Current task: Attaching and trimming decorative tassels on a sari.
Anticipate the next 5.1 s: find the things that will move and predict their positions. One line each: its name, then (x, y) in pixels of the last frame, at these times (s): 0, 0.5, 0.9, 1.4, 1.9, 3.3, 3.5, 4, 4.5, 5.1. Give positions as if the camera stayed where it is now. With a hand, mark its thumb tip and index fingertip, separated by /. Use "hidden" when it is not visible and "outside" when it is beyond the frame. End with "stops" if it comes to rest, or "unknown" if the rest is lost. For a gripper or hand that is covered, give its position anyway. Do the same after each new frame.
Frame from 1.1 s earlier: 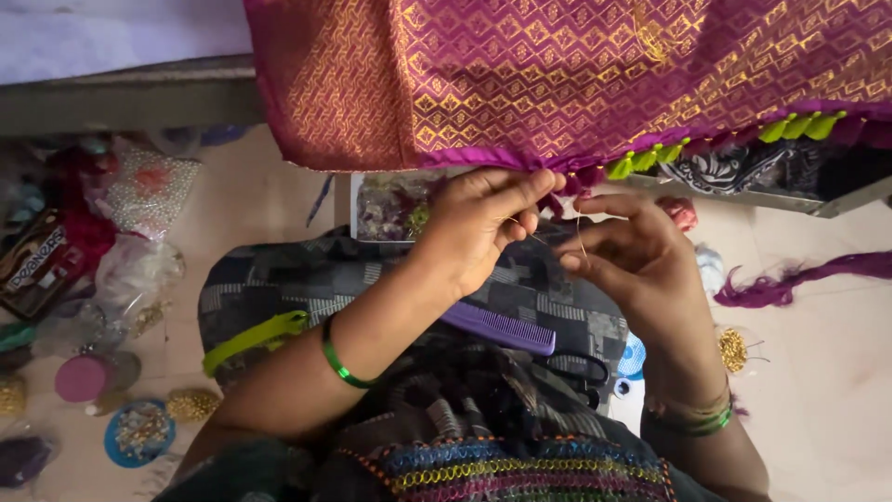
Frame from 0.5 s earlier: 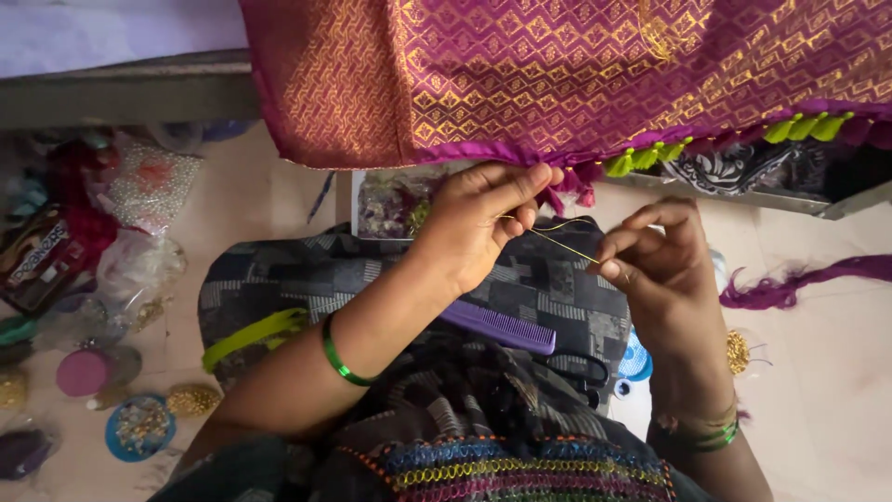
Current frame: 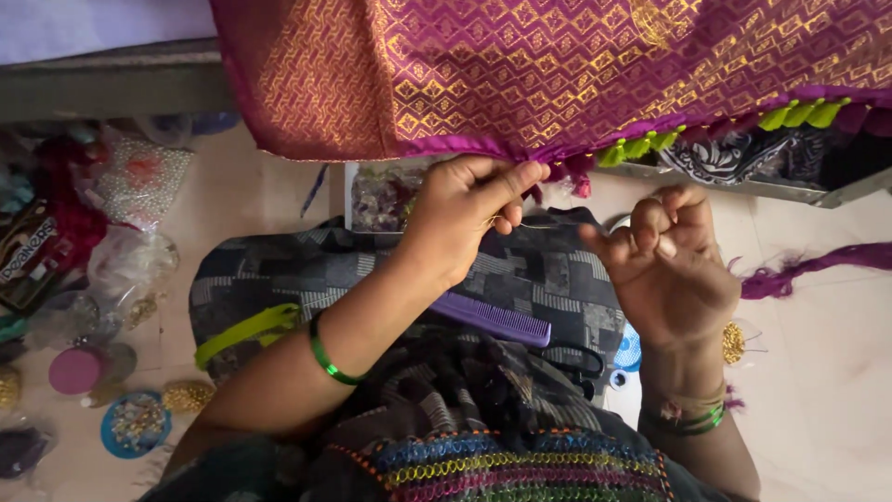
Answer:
magenta and gold sari: (537, 75) (538, 76) (551, 49) (579, 21) (561, 42) (549, 31) (551, 17) (534, 33) (529, 39) (511, 39)
thin gold thread: (544, 226) (508, 234) hidden hidden hidden hidden hidden hidden (495, 181) (466, 187)
dark magenta tassel: (534, 192) (529, 196) (486, 221) hidden hidden (478, 228) (480, 223) (485, 210) (490, 189) hidden
left hand: (531, 169)/(540, 182) (529, 171)/(527, 191) (538, 185)/(527, 186) (514, 159)/(516, 159) (509, 172)/(509, 167) (489, 179)/(489, 166) (493, 171)/(489, 164) (506, 174)/(506, 166) (489, 151)/(483, 144) (504, 175)/(503, 177)
right hand: (663, 240)/(672, 201) (517, 244)/(535, 217) (582, 145)/(578, 137) (510, 139)/(497, 121) (527, 145)/(523, 115) (550, 183)/(521, 172) (495, 141)/(481, 131) (533, 162)/(531, 154) (528, 165)/(521, 163) (517, 160)/(523, 148)

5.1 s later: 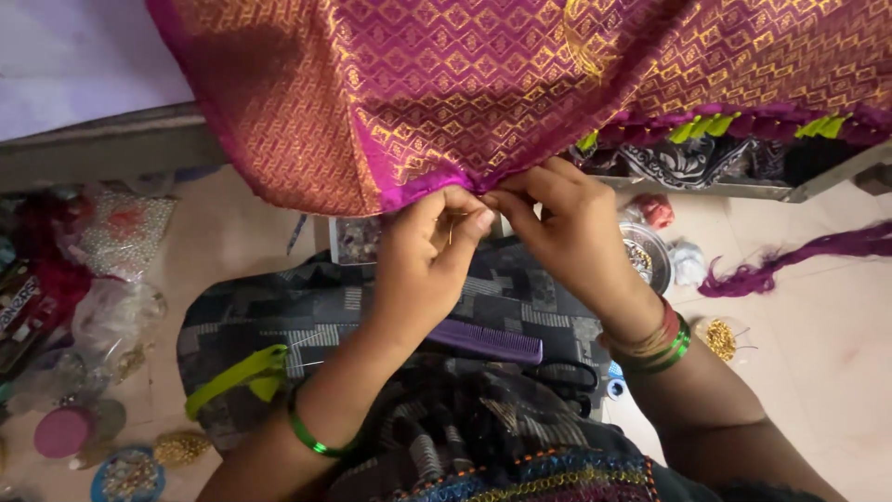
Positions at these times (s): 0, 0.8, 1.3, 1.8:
right hand: (499, 200)/(504, 187) (510, 212)/(497, 185) (502, 217)/(488, 202) (511, 215)/(512, 182)

